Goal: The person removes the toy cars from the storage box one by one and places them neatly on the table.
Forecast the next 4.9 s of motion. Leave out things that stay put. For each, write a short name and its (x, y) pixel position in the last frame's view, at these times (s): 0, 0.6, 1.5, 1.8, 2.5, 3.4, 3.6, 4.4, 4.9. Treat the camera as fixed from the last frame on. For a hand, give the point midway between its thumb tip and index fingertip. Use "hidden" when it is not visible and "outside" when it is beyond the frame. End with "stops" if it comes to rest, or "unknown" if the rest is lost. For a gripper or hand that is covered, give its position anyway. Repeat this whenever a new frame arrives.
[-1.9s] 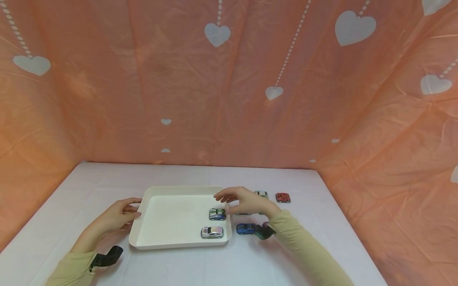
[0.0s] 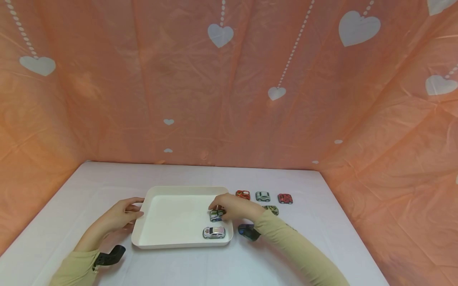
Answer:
white, green and blue toy car: (218, 214) (216, 215) (215, 213) (217, 209) (227, 204) (261, 201) (271, 202) (289, 210) (290, 211)
right hand: (214, 215) (212, 217) (211, 214) (211, 211) (221, 205) (257, 203) (266, 204) (285, 211) (286, 212)

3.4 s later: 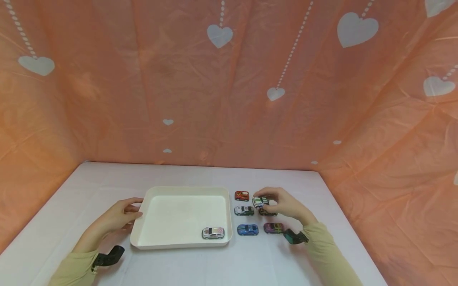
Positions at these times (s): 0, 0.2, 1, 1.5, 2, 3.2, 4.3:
white, green and blue toy car: (260, 202) (270, 203) (288, 210) stops
right hand: (256, 203) (265, 205) (284, 212) (285, 212) (285, 212) (283, 204) (251, 207)

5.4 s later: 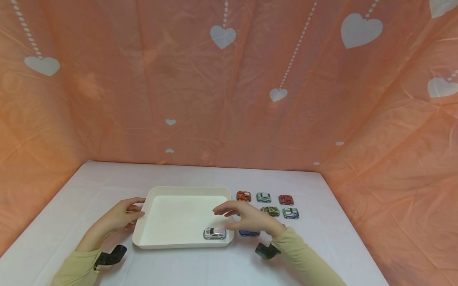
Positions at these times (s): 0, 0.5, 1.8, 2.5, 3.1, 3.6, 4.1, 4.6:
white and pink toy car: (215, 233) (215, 233) (215, 233) (215, 234) (215, 233) (219, 225) (235, 216) (259, 214)
right hand: (216, 220) (211, 224) (211, 233) (211, 235) (212, 234) (216, 227) (229, 219) (254, 216)

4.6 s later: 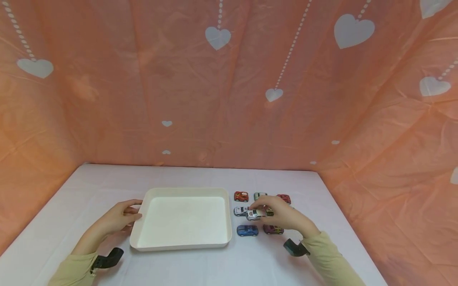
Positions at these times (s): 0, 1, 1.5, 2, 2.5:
white and pink toy car: (257, 214) (292, 224) (296, 228) stops
right hand: (251, 216) (288, 225) (292, 228) stops

